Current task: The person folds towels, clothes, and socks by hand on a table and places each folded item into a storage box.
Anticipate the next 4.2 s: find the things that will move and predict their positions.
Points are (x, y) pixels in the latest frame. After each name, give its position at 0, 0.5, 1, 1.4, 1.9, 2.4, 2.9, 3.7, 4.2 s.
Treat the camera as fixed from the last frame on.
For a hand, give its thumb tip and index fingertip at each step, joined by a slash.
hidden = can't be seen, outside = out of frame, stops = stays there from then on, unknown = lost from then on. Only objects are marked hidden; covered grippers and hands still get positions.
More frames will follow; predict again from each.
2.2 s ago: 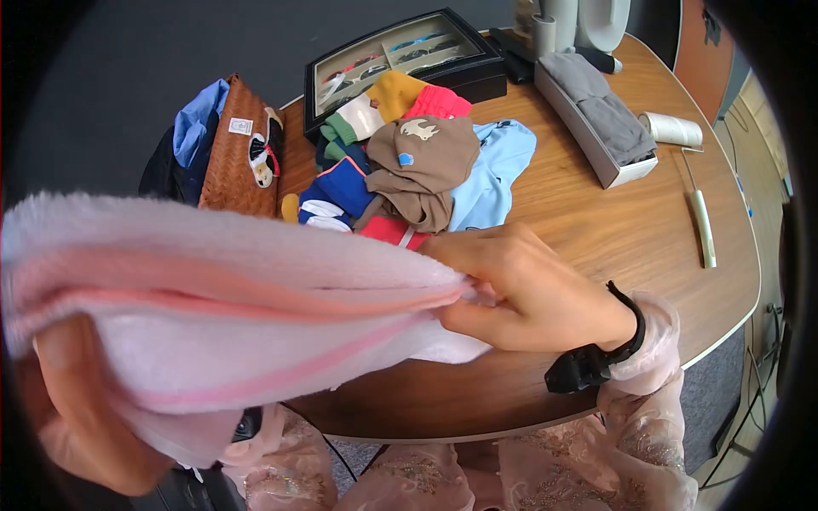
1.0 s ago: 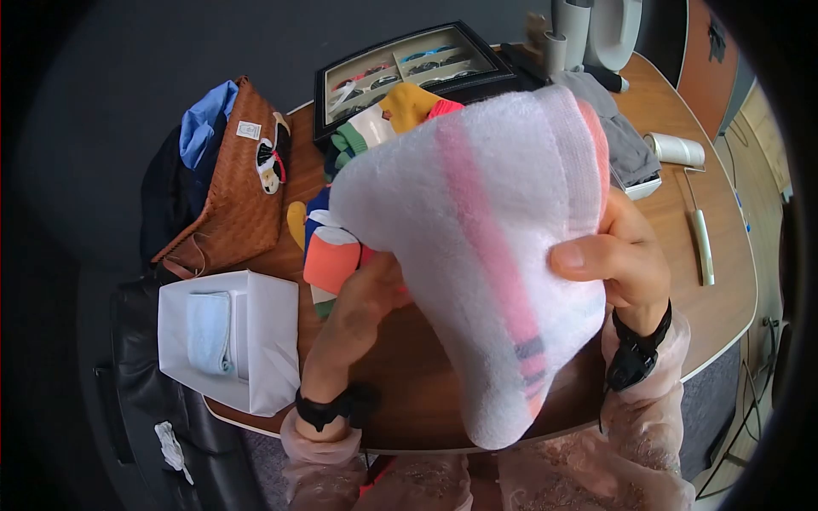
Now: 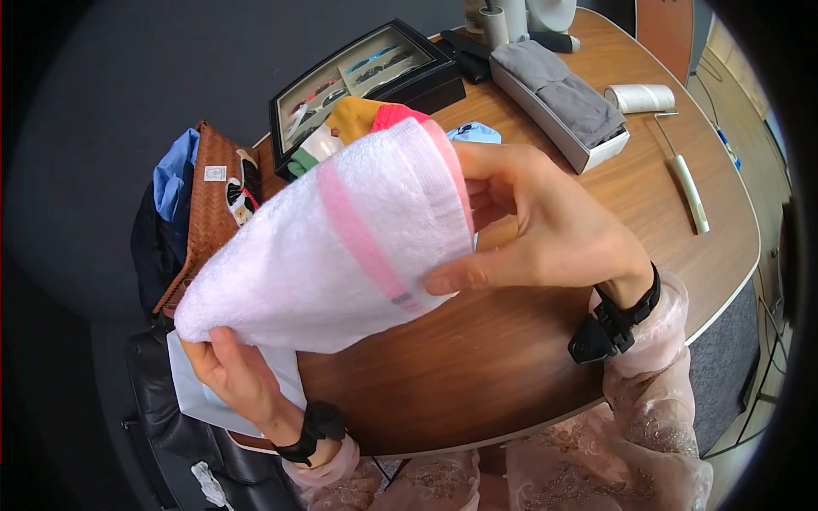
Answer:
white towel with pink stripes: (335, 245) (373, 270) (386, 250) (381, 250) (332, 295) (153, 378) (180, 373) (192, 362) (187, 377)
left hand: (216, 325)/(192, 288) (285, 277)/(281, 247) (341, 271)/(347, 258) (347, 279)/(353, 260) (349, 301)/(343, 273) (138, 406)/(142, 394) (168, 389)/(172, 380) (226, 377)/(212, 357) (372, 241)/(360, 212)
right hand: (438, 282)/(390, 187) (419, 267)/(388, 142) (423, 246)/(402, 118) (449, 196)/(412, 116) (431, 248)/(391, 201) (434, 259)/(390, 203) (435, 272)/(386, 205) (453, 267)/(411, 205) (463, 226)/(427, 156)

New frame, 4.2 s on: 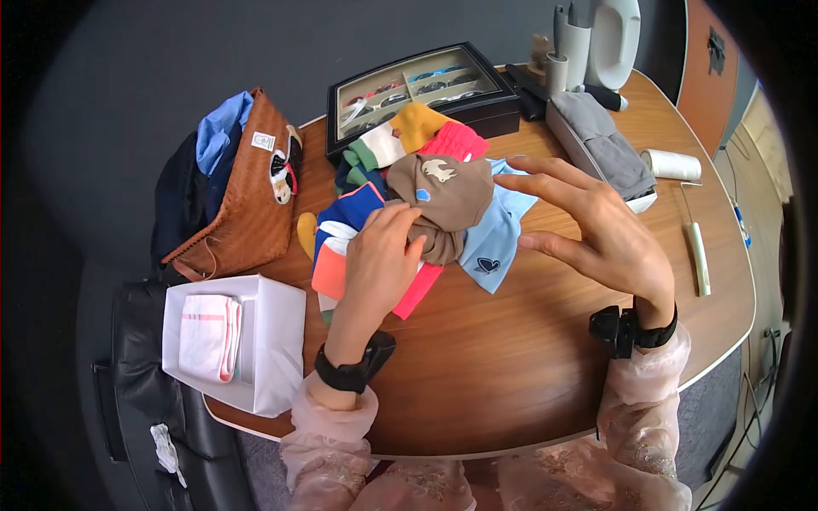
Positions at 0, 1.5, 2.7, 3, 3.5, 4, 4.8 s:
brown shirt: (442, 198) (493, 250) (575, 367) (506, 233) (540, 285) (557, 347) (468, 262)
left hand: (421, 240)/(417, 211) (402, 253)/(396, 230) (342, 367)/(330, 332) (329, 235)/(323, 232) (369, 292)/(367, 269) (408, 330)/(414, 300) (401, 209)/(396, 214)
right hand: (528, 240)/(512, 174) (591, 139)/(560, 139) (758, 173)/(743, 130) (740, 168)/(705, 99) (750, 186)/(738, 148) (732, 174)/(724, 137) (549, 233)/(562, 223)

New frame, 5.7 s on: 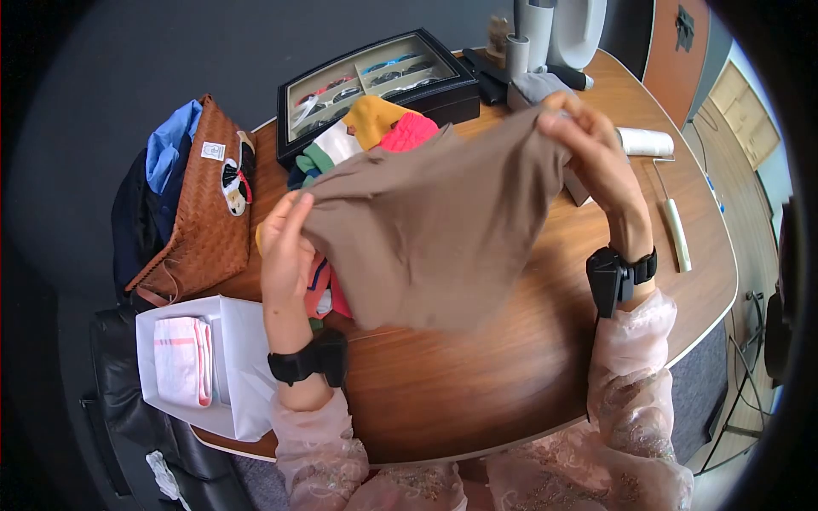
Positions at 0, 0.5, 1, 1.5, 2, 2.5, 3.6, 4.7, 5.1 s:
brown shirt: (435, 224) (413, 200) (454, 196) (424, 212) (417, 306) (442, 239) (457, 262) (411, 262) (406, 233)
left hand: (304, 194)/(319, 184) (262, 195)/(282, 180) (271, 228)/(255, 186) (249, 247)/(240, 224) (192, 284)/(187, 266) (323, 222)/(325, 223) (400, 239)/(390, 227) (342, 207)/(376, 207) (325, 199)/(365, 191)
right hand: (545, 121)/(533, 123) (514, 147)/(513, 130) (597, 111)/(612, 67) (580, 145)/(576, 124) (627, 167)/(627, 156) (532, 161)/(538, 152) (502, 224)/(512, 206) (440, 323)/(454, 294) (452, 305)/(447, 266)

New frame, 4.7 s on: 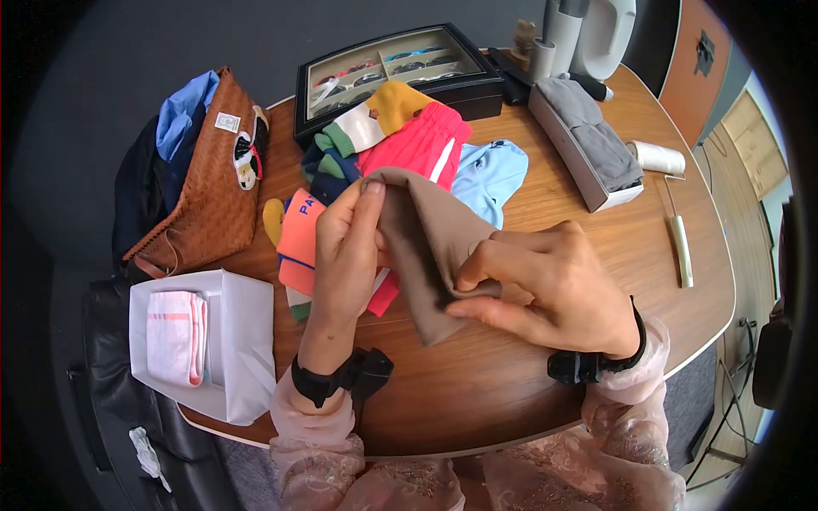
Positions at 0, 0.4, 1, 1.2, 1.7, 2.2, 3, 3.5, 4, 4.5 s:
brown shirt: (432, 249) (428, 219) (461, 238) (498, 246) (470, 253) (139, 330) (172, 324) stops
red shorts with white stripe: (422, 148) (422, 148) (422, 148) (422, 148) (422, 148) (422, 148) (422, 148) (422, 148) (422, 148) (394, 172)
left hand: (371, 184)/(405, 188) (355, 174)/(395, 171) (342, 200)/(340, 149) (434, 277)/(427, 174) (389, 334)/(397, 259) (89, 345)/(100, 319) (225, 354)/(211, 320) (431, 223)/(414, 196) (421, 244)/(391, 189) (427, 238)/(396, 192)
right hand: (468, 310)/(484, 281) (476, 293)/(478, 253) (556, 210)/(508, 191) (597, 177)/(555, 157) (616, 129)/(566, 100) (646, 134)/(586, 91) (647, 123)/(593, 83) (694, 143)/(645, 89) (674, 136)/(625, 90) (671, 123)/(625, 84)

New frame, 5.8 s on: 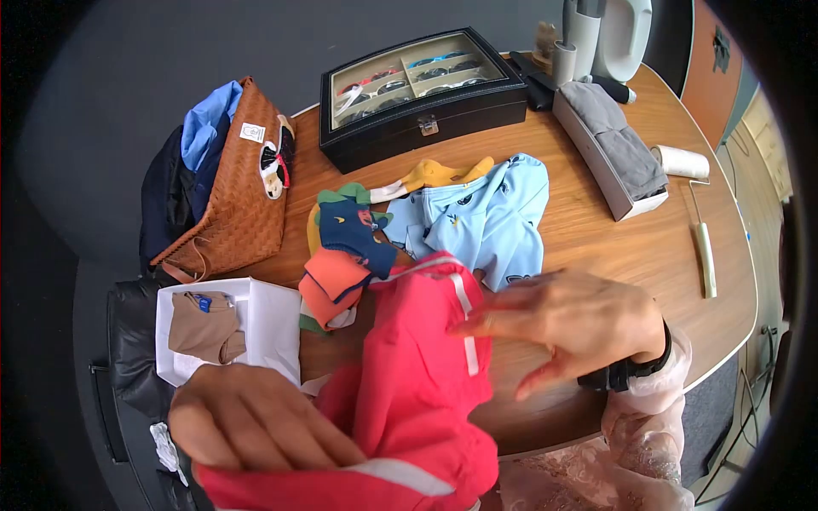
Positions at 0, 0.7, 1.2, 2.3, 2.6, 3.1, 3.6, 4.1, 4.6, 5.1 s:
brown shirt: (206, 327) (206, 327) (206, 327) (206, 325) (206, 324) (185, 324) (179, 313) (191, 313) (225, 345) (229, 338)
red shorts with white stripe: (409, 390) (299, 293) (424, 305) (525, 283) (530, 279) (526, 279) (526, 280) (509, 282) (473, 300) (522, 278)
left hand: (232, 469)/(227, 455) (230, 435)/(217, 407) (239, 279)/(251, 254) (174, 335)/(175, 341) (167, 330)/(171, 333) (136, 311)/(145, 310) (135, 306)/(143, 304) (159, 334)/(166, 329) (215, 370)/(209, 367) (231, 365)/(230, 349)
right hand: (525, 387)/(473, 321) (495, 329)/(476, 290) (648, 166)/(636, 124) (673, 175)/(650, 156) (675, 181)/(651, 153) (669, 179)/(648, 162) (670, 184)/(647, 163) (660, 183)/(631, 155) (627, 171)/(589, 123) (624, 201)/(619, 228)

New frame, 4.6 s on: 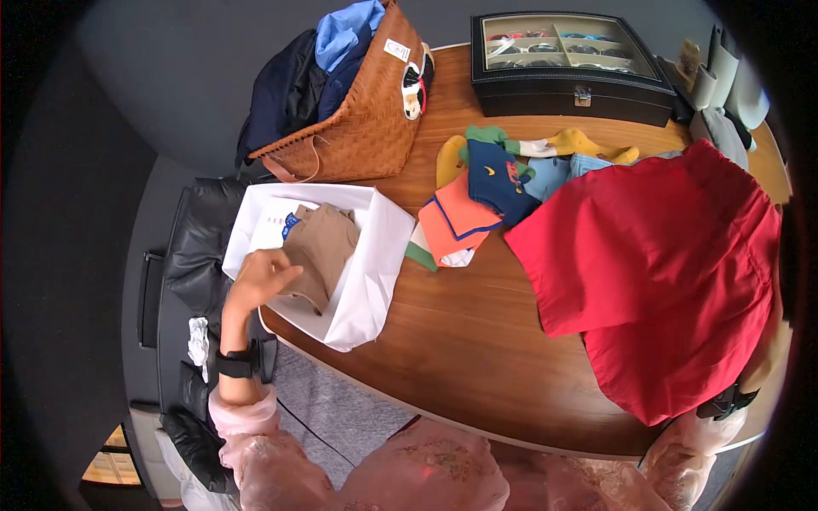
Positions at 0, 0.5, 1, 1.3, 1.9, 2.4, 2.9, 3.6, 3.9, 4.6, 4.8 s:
brown shirt: (320, 253) (335, 245) (368, 239) (368, 239) (368, 239) (368, 239) (368, 239) (368, 239) hidden hidden hidden
red shorts with white stripe: (652, 272) (690, 265) (665, 292) (666, 313) (651, 307) (667, 243) (675, 238) (510, 229) (451, 232) (453, 272) (474, 250)
left hand: (297, 277)/(290, 273) (322, 275)/(325, 258) (643, 365)/(695, 281) (660, 403)/(686, 336) (618, 386)/(595, 353) (583, 261)/(574, 219) (554, 264)/(568, 229) (434, 175)/(440, 131) (398, 189)/(394, 144) (356, 210)/(328, 168) (344, 216)/(307, 176)
right hand: (777, 211)/(757, 159) (768, 234)/(755, 256) (677, 387)/(695, 352) (687, 414)/(709, 382) (674, 408)/(690, 335) (731, 250)/(729, 239) (748, 214)/(751, 209) (632, 348)/(639, 296) (597, 380)/(610, 309) (572, 385)/(539, 336) (605, 310)/(564, 280)

